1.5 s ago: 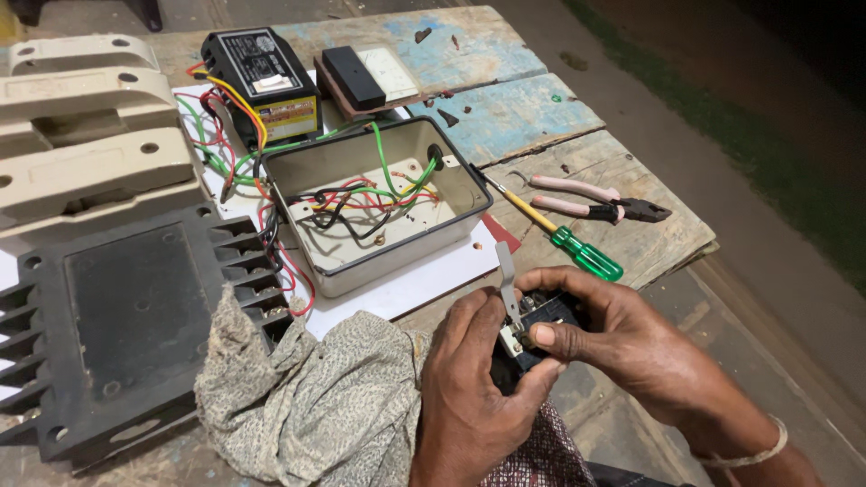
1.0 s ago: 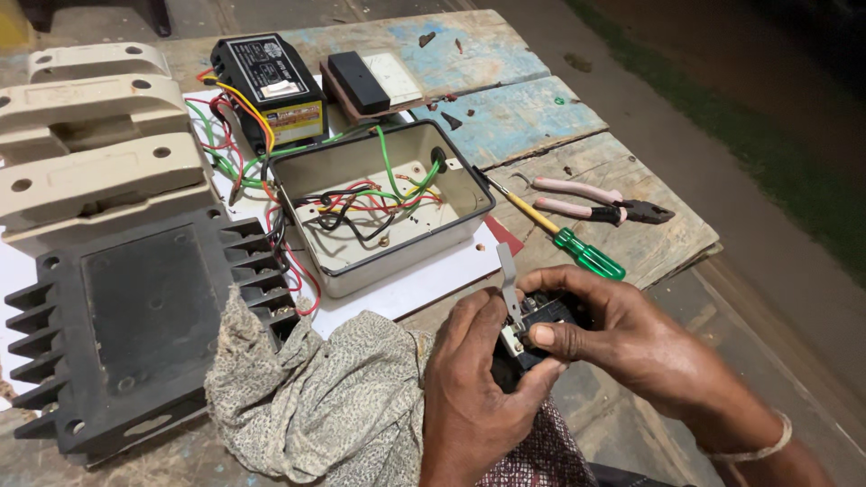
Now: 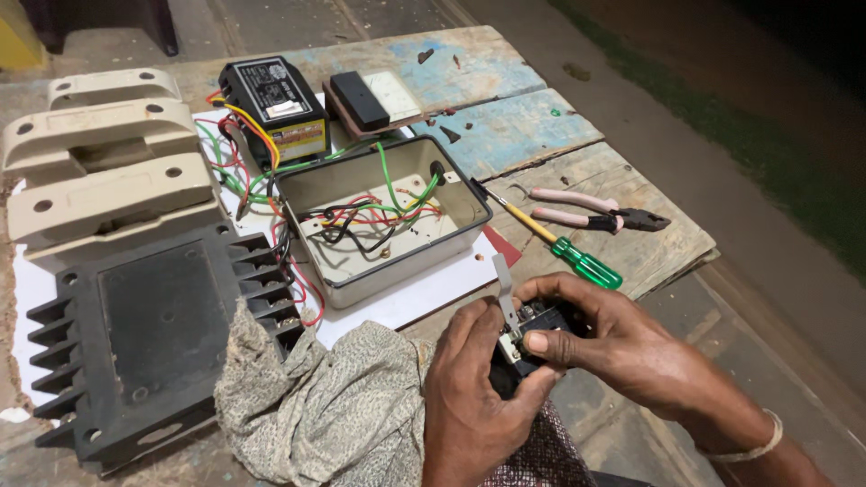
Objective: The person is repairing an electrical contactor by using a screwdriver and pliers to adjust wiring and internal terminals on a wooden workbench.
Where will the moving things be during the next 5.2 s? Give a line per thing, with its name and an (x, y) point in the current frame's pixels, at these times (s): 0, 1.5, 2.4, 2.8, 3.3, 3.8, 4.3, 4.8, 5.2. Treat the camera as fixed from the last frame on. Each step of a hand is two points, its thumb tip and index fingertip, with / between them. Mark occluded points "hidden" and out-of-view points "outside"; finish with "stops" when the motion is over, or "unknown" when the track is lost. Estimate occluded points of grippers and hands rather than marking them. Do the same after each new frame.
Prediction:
black electrical contactor body: (528, 356) (523, 359) (519, 358) (521, 359) (525, 353) (528, 354) (521, 355) (520, 342) (518, 338)
left hand: (554, 374)/(509, 306) (526, 382)/(494, 306) (531, 361)/(493, 308) (528, 369)/(494, 309) (537, 370)/(498, 309) (536, 381)/(496, 301) (527, 378)/(501, 307) (508, 360)/(492, 286) (514, 355)/(451, 257)
right hand: (532, 343)/(515, 307) (543, 369)/(542, 337) (534, 355)/(550, 353) (535, 358)/(556, 358) (539, 354)/(560, 352) (580, 346)/(577, 334) (556, 363)/(550, 325) (571, 334)/(571, 322) (587, 268)/(591, 259)

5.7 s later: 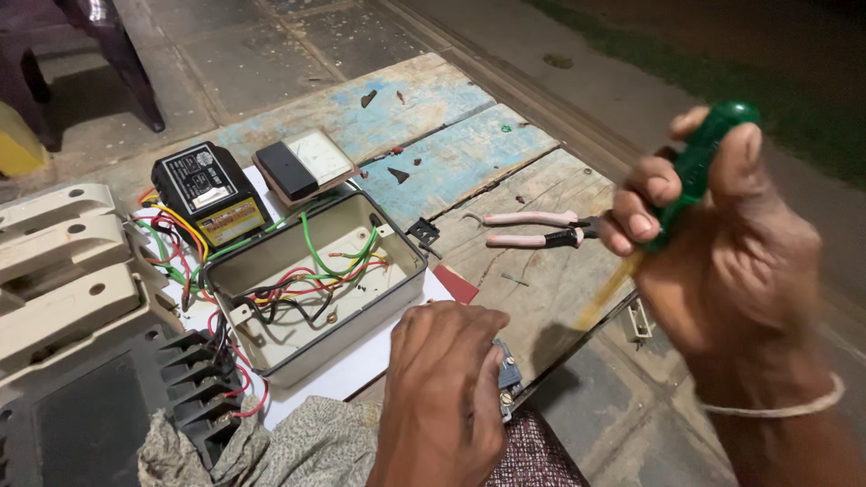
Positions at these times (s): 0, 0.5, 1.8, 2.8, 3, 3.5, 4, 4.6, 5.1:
black electrical contactor body: (503, 390) (504, 384) (500, 388) (497, 381) (499, 383) (501, 386) (491, 390) (477, 394) (466, 393)
black contactor top cover with metal lever: (507, 371) (505, 368) (502, 372) (501, 366) (504, 368) (506, 368) (495, 369) (481, 370) (468, 374)
green-handled screwdriver with yellow shaft: (649, 241) (628, 230) (624, 274) (629, 280) (638, 271) (621, 281) (602, 280) (589, 259) (600, 257)
left hand: (492, 356)/(498, 321) (507, 382)/(501, 346) (513, 384)/(506, 355) (511, 377)/(499, 345) (506, 390)/(501, 350) (510, 390)/(499, 338) (529, 333)/(549, 319) (492, 373)/(466, 339) (493, 434)/(404, 314)
right hand: (773, 122)/(692, 152) (721, 136)/(678, 146) (761, 185)/(705, 140) (657, 120)/(651, 252) (758, 97)/(648, 233) (836, 73)/(675, 258) (777, 166)/(586, 249) (565, 310)/(550, 266) (559, 313)/(549, 277)

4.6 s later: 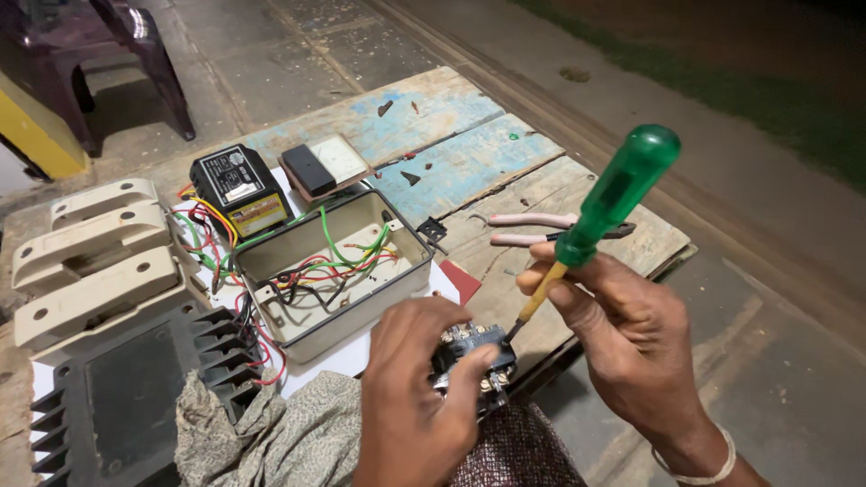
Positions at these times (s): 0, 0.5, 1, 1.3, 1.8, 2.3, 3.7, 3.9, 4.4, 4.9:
black electrical contactor body: (474, 371) (467, 376) (472, 377) (466, 380) (456, 385) (440, 406) (441, 416) stops
black contactor top cover with metal lever: (478, 349) (469, 358) (474, 354) (468, 359) (457, 365) (443, 383) (451, 397) stops
green-handled screwdriver with yellow shaft: (576, 248) (588, 246) (607, 260) (657, 281) (638, 349) (605, 391) (619, 454) (621, 453) (629, 473) (634, 475)
left hand: (488, 351)/(465, 321) (491, 415)/(411, 302) (485, 417)/(446, 327) (473, 411)/(444, 340) (477, 410)/(434, 352) (463, 423)/(417, 378) (448, 434)/(427, 395) (451, 435)/(427, 398) (458, 435)/(432, 398) (461, 436)/(436, 402)
right hand: (555, 294)/(542, 255) (550, 298)/(541, 265) (553, 297)/(557, 273) (612, 307)/(620, 264) (649, 338)/(606, 314) (648, 405)/(624, 370) (706, 468)/(658, 450) (709, 465)/(664, 447) (722, 486)/(681, 477) (734, 485)/(684, 478)

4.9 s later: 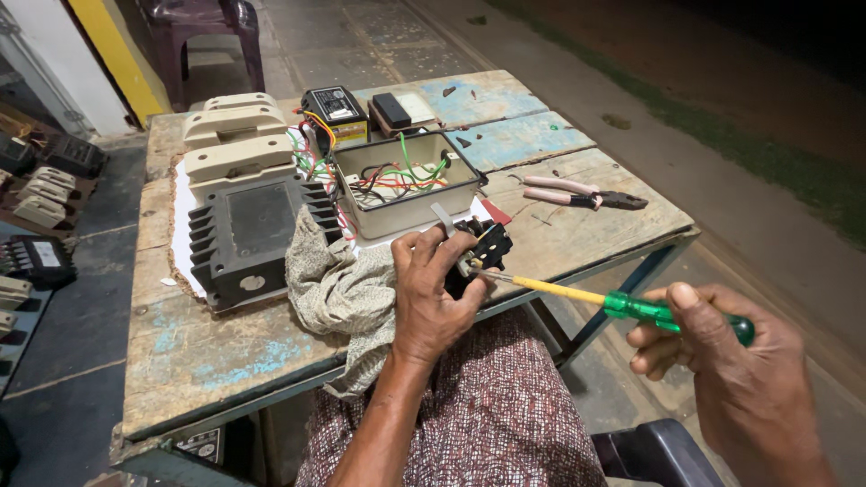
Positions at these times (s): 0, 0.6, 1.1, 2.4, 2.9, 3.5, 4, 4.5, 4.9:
green-handled screwdriver with yellow shaft: (617, 304) (613, 297) (600, 270) (595, 260) (592, 255) (578, 249) (572, 252) (582, 248) (578, 248)
right hand: (688, 295)/(655, 311) (659, 305)/(650, 299) (628, 284)/(634, 272) (617, 295)/(627, 249) (615, 284)/(623, 237) (599, 296)/(612, 211) (599, 294)/(610, 214) (602, 271)/(612, 216) (603, 276)/(622, 216)

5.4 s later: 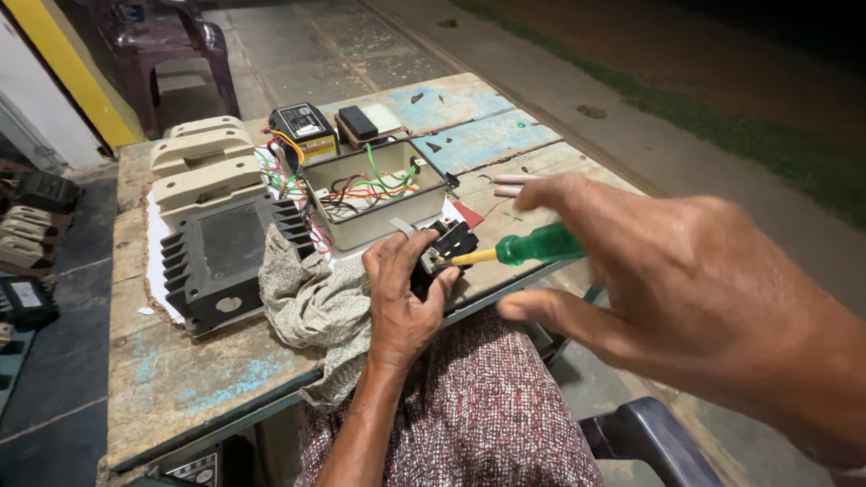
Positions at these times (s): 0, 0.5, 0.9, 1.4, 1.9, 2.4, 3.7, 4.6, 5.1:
black electrical contactor body: (444, 254) (444, 254) (441, 253) (441, 253) (433, 257) (449, 277) (440, 278) stops
green-handled screwdriver with yellow shaft: (510, 250) (511, 248) (513, 249) (508, 248) (534, 217) (532, 218) (462, 203) stops
left hand: (454, 276)/(435, 234) (454, 278)/(434, 236) (453, 274)/(430, 234) (450, 273)/(430, 235) (442, 265)/(420, 232) (440, 258)/(432, 230) (407, 255)/(403, 253) stops
right hand: (537, 294)/(541, 217) (534, 294)/(533, 222) (539, 279)/(545, 212) (535, 292)/(524, 205) (577, 221)/(575, 196) (549, 224)/(551, 217) (466, 251)/(474, 244) (463, 243)/(457, 239) (464, 250)/(477, 247)

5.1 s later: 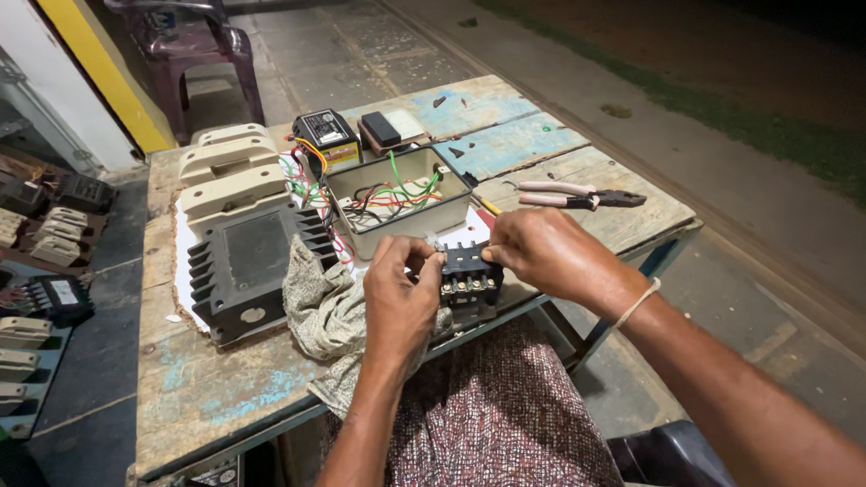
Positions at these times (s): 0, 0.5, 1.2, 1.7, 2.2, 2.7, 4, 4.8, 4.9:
black contactor top cover with metal lever: (465, 260) (467, 262) (464, 261) (461, 261) (464, 262) (463, 260) (553, 213) (558, 219) (558, 219)
left hand: (436, 260)/(433, 260) (435, 261)/(432, 255) (435, 262)/(433, 260) (441, 279)/(428, 255) (445, 280)/(437, 250) (440, 278)/(436, 249) (461, 273)/(457, 248) (434, 272)/(446, 256) (435, 268)/(449, 258)
right hand: (492, 258)/(504, 254) (491, 254)/(490, 248) (484, 262)/(494, 245) (488, 258)/(499, 256) (485, 257)/(490, 250) (495, 260)/(489, 247) (561, 234)/(575, 216) (477, 265)/(476, 251) (475, 269)/(474, 256)

